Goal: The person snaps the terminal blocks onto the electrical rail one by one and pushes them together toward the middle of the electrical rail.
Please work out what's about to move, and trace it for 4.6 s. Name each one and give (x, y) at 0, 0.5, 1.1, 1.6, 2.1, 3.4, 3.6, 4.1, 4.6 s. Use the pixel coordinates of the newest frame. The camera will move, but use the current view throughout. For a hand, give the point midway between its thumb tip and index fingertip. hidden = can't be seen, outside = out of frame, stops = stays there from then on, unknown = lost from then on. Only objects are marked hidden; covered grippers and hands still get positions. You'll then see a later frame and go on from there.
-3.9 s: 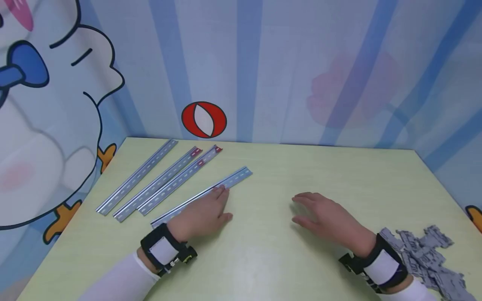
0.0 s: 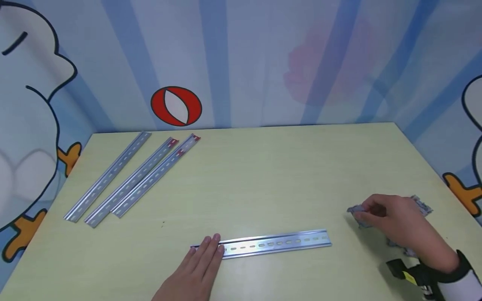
gray plastic terminal block: (360, 214) (330, 232) (326, 234) (325, 234) (324, 235) (296, 238) (289, 238) (274, 241) (258, 242)
right hand: (348, 212) (323, 226) (321, 226) (316, 225) (315, 220) (290, 224) (284, 224) (269, 226) (254, 227)

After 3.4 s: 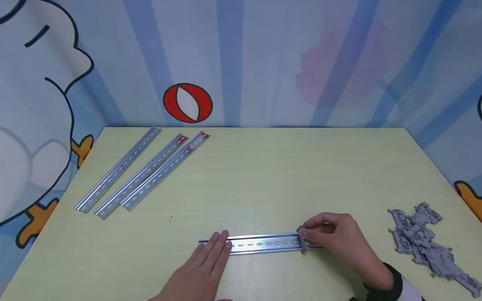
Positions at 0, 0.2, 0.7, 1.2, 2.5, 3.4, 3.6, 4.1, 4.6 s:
gray plastic terminal block: (303, 239) (295, 239) (280, 241) (265, 241) (256, 242) stops
right hand: (296, 225) (290, 225) (275, 226) (260, 226) (275, 212) (392, 203) (395, 207) (387, 206) (383, 196)

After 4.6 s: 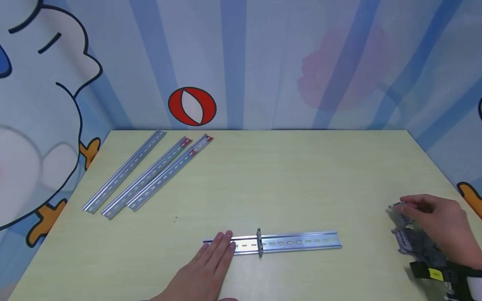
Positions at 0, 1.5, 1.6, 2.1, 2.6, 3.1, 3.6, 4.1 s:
gray plastic terminal block: (401, 212) (382, 211) (374, 214) (347, 233) (340, 238) stops
right hand: (386, 198) (368, 202) (360, 205) (336, 224) (331, 229) (329, 228) (325, 225) (326, 225)

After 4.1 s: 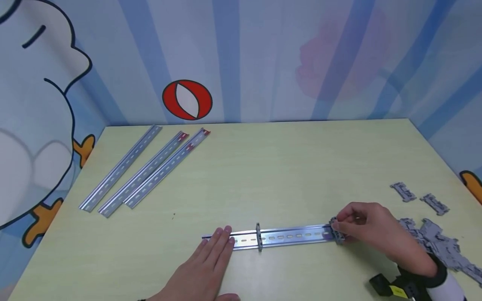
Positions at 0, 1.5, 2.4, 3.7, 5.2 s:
gray plastic terminal block: (337, 231) (292, 234) (263, 236) stops
gray plastic terminal block: (404, 191) (404, 191) (404, 191) (404, 191) (393, 200)
right hand: (325, 218) (286, 225) (262, 235) (344, 184) (379, 196)

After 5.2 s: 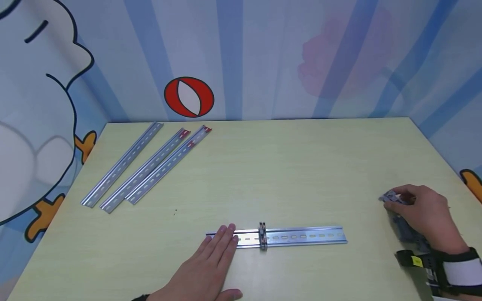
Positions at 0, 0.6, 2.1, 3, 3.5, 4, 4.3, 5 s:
gray plastic terminal block: (393, 199) (373, 207) (340, 232) (339, 233) (336, 233) (322, 232) (310, 233) (281, 232)
right hand: (379, 194) (360, 201) (332, 224) (326, 219) (322, 219) (311, 219) (300, 223) (276, 229)

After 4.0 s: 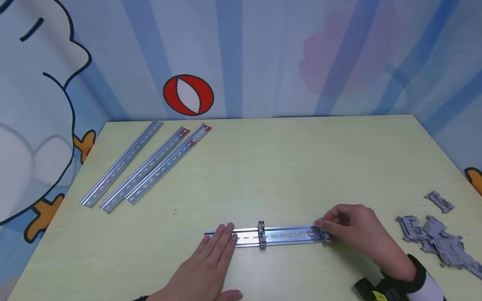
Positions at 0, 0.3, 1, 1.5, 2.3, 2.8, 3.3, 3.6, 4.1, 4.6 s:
slotted metal DIN rail: (276, 236) (276, 236) (276, 236) (276, 236) (276, 236) (276, 239) (277, 239) (280, 235) (283, 230) (282, 221)
gray plastic terminal block: (261, 235) (261, 235) (261, 235) (261, 235) (261, 235) (261, 237) (261, 240) (264, 234) (265, 230) (266, 218)
gray plastic terminal block: (264, 235) (264, 235) (264, 235) (264, 235) (264, 235) (264, 237) (264, 240) (267, 234) (268, 230) (269, 218)
gray plastic terminal block: (323, 232) (311, 233) (281, 232) (272, 236) (268, 237) (267, 237) (267, 239) (270, 234) (272, 228) (272, 218)
right hand: (312, 219) (301, 223) (277, 230) (268, 233) (288, 225) (328, 231) (330, 228) (331, 217) (335, 210) (338, 206)

